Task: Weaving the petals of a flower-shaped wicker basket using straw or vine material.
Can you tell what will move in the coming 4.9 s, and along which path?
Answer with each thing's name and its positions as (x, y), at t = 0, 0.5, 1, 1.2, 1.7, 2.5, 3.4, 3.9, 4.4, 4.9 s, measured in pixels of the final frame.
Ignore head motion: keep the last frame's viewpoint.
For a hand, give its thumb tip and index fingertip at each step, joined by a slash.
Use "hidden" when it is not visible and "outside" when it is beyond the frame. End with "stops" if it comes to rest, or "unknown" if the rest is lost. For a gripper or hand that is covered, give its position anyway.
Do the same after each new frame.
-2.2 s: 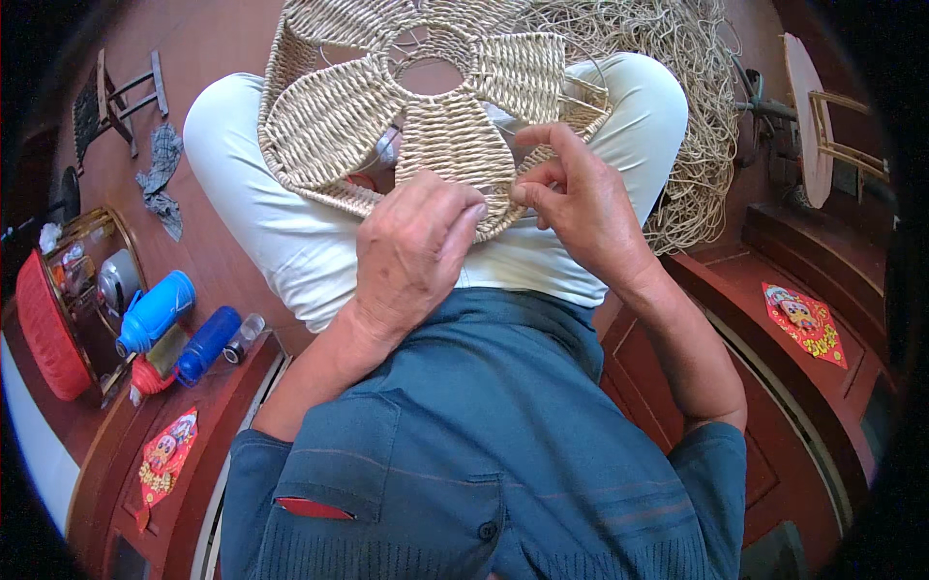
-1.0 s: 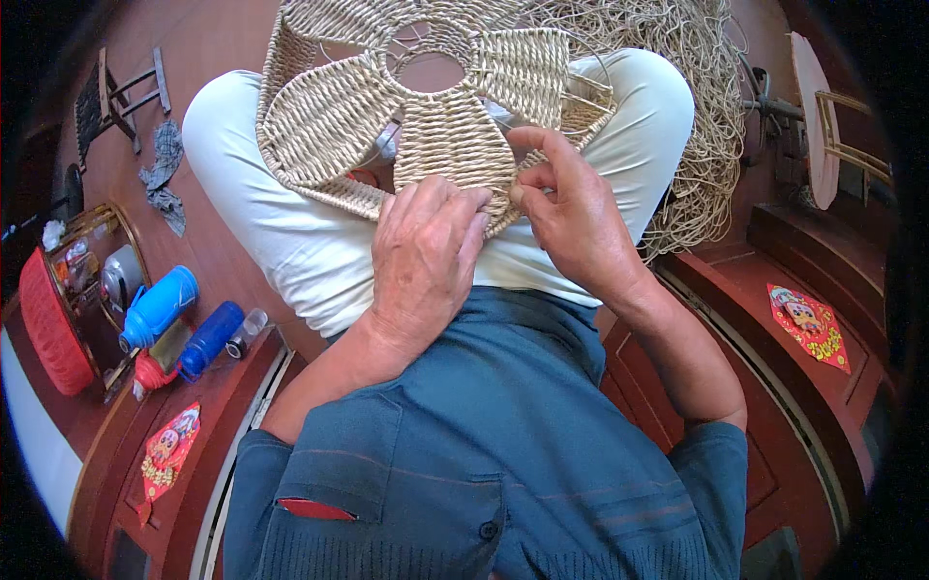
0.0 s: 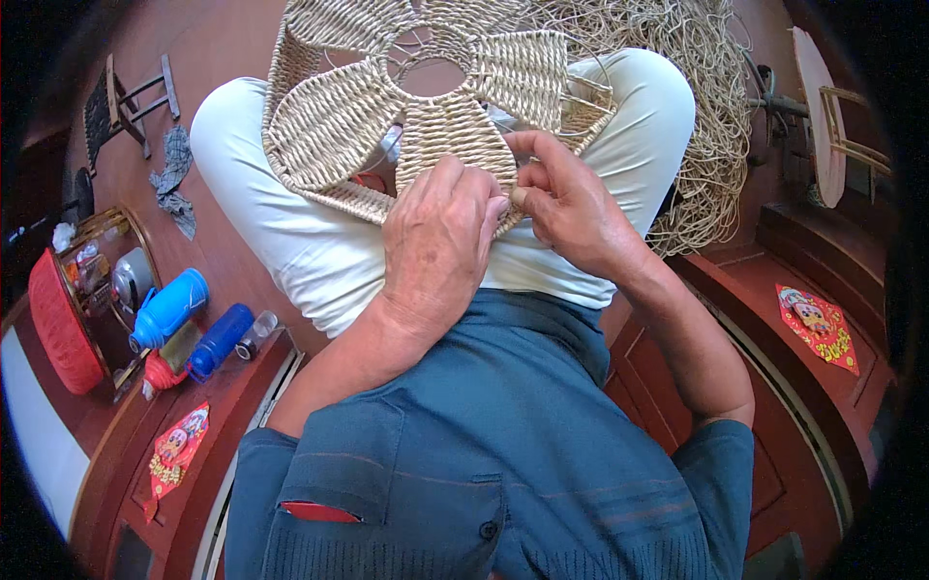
left hand: (498, 201)/(488, 194) (497, 206)/(488, 202) (438, 211)/(439, 200) (432, 210)/(431, 200) (408, 209)/(397, 196) (430, 224)/(401, 211) (430, 212)/(411, 209) (407, 190)/(388, 186) (407, 197)/(398, 187) (415, 201)/(401, 187)
right hand: (522, 194)/(506, 152) (528, 195)/(512, 152) (502, 220)/(497, 134) (500, 217)/(497, 136) (500, 208)/(506, 141) (507, 203)/(514, 135) (488, 201)/(509, 114) (523, 173)/(517, 134) (523, 183)/(519, 143) (514, 186)/(514, 134)

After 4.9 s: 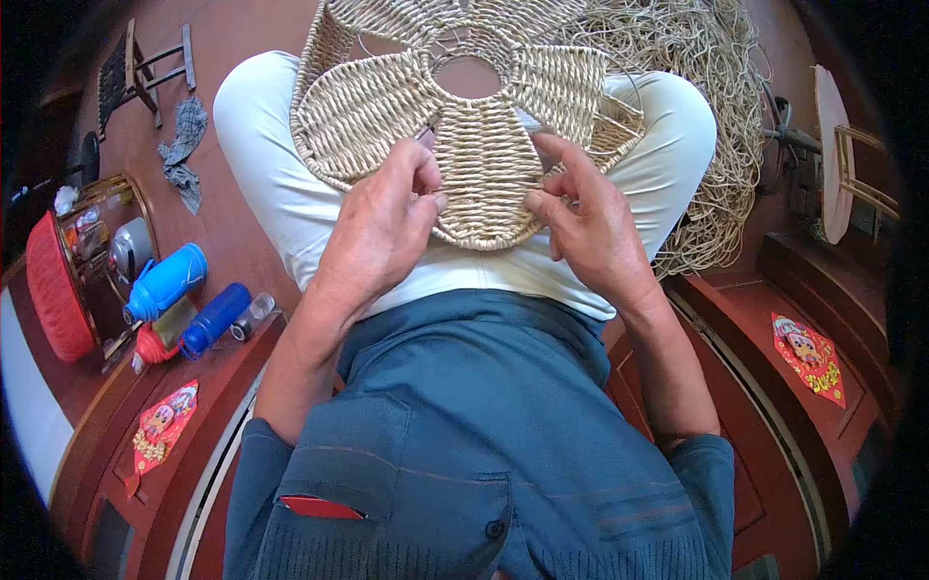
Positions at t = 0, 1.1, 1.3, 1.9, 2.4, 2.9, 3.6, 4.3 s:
left hand: (438, 198)/(425, 183) (439, 178)/(424, 165) (438, 170)/(425, 157) (440, 190)/(450, 170) (431, 205)/(457, 178) (399, 227)/(449, 190) (383, 230)/(424, 182) (415, 197)/(428, 227)
right hand: (537, 194)/(541, 142) (534, 160)/(530, 130) (535, 147)/(531, 121) (488, 224)/(485, 166) (502, 243)/(490, 182) (525, 239)/(521, 183) (522, 249)/(520, 168) (557, 55)/(566, 58)

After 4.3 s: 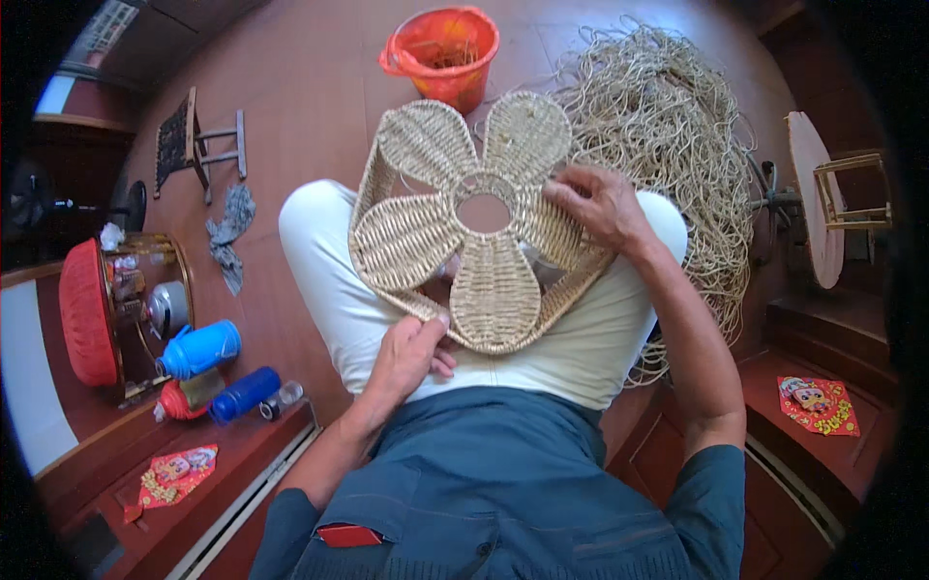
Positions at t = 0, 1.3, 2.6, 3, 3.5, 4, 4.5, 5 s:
flower-shaped wicker basket: (482, 220) (494, 217) (498, 211) stops
length of straw cord: hidden hidden hidden (686, 200) (727, 190) (620, 238) (610, 288) (491, 260)
left hand: (442, 312)/(452, 336) (369, 170)/(359, 169) (266, 188)/(280, 195) (265, 194)/(279, 200) (434, 203)/(446, 198) (600, 270)/(600, 265) (575, 342)/(578, 350) (236, 273)/(246, 269)
right hand: (552, 189)/(561, 188) (515, 280)/(486, 283) (682, 203)/(691, 191) (678, 200)/(686, 192) (691, 212)/(691, 194) (577, 319)/(574, 306) (626, 292)/(584, 287) (749, 192)/(746, 198)

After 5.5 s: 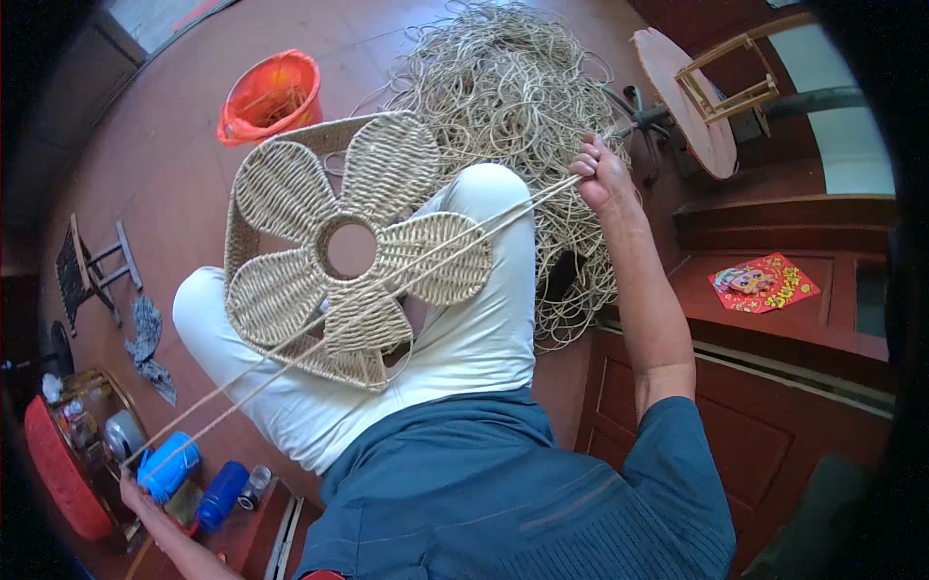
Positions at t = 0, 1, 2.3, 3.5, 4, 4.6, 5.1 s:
length of straw cord: (370, 297) (385, 323) (362, 342) (389, 307) (391, 309) (294, 282) (264, 344)
left hand: (120, 460)/(124, 457) (361, 364)/(364, 369) (318, 384)/(328, 392) (260, 423)/(263, 435) (239, 409)/(244, 424) (120, 397)/(130, 416) (104, 436)/(114, 447)
right hand: (598, 133)/(586, 134) (433, 242)/(390, 261) (435, 309)/(404, 296) (524, 174)/(503, 174) (559, 162)/(540, 170) (623, 117)/(616, 123) (613, 92)/(609, 93)

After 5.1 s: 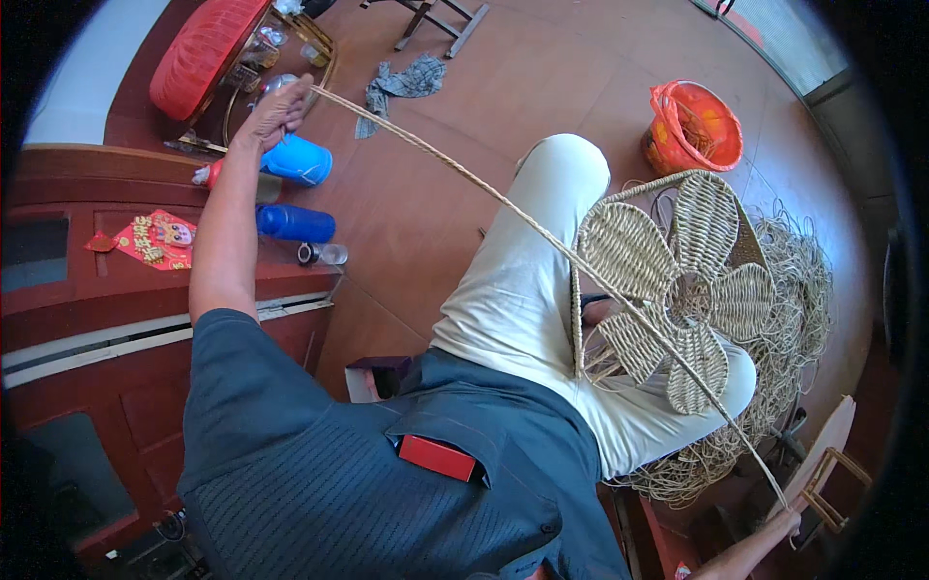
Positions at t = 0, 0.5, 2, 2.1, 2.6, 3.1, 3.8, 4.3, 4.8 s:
length of straw cord: (566, 254) (397, 97) (538, 194) (540, 194) (530, 198) (527, 200) (541, 177) (533, 185) (525, 125)
orange-handled scissors: hidden hidden (506, 261) (506, 263) (499, 266) (441, 265) (479, 230) (481, 205) (403, 172)
left hand: (313, 79)/(303, 94) (268, 102)/(274, 105) (517, 284)/(516, 271) (516, 281)/(515, 270) (498, 278)/(487, 277) (458, 259)/(452, 268) (481, 281)/(529, 299) (490, 253)/(535, 268) (436, 195)/(442, 208)
right hand: (809, 417)/(806, 413) (817, 189)/(818, 157) (634, 212)/(627, 190) (624, 217)/(620, 196) (589, 229)/(587, 224) (571, 208)/(572, 207) (564, 209)/(569, 207) (556, 221)/(561, 216) (554, 146)/(560, 143)

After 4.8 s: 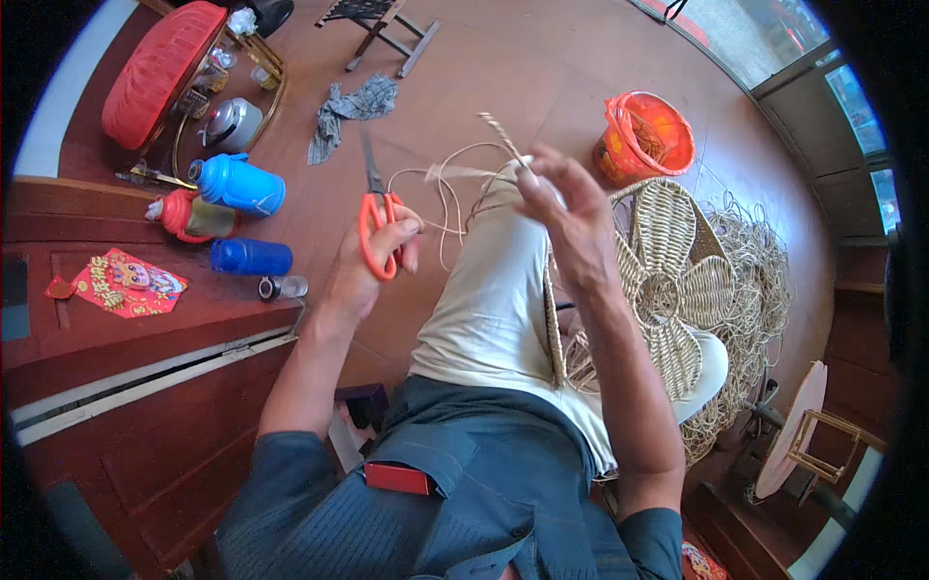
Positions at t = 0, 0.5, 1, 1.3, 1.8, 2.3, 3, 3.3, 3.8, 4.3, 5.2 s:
flower-shaped wicker basket: (653, 293) (653, 293) (653, 293) (653, 293) (653, 293) (653, 293) (653, 293) (643, 299) (641, 303) (652, 310) (637, 316)
length of straw cord: (501, 152) (633, 118) (597, 255) (607, 257) (569, 242) (588, 318) (566, 212) (601, 190) (604, 199) (542, 357) (531, 383)
orange-handled scissors: (377, 203) (438, 299) hidden hidden hidden hidden hidden hidden hidden hidden hidden
left hand: (413, 225)/(419, 238) (447, 307)/(433, 318) (542, 252)/(547, 230) (438, 175)/(431, 184) (310, 31)/(298, 39) (567, 286)/(590, 237) (590, 227)/(559, 220) (605, 187)/(595, 178) (585, 183)/(584, 176) (543, 305)/(555, 274) (520, 381)/(514, 382)
right hand: (531, 173)/(534, 168) (805, 185)/(803, 167) (703, 252)/(681, 235) (768, 345)/(762, 329) (748, 409)/(747, 398) (638, 377)/(627, 365) (603, 392)/(601, 382) (603, 379)/(583, 374) (619, 375)/(596, 375) (554, 426)/(568, 399) (577, 403)/(587, 384)

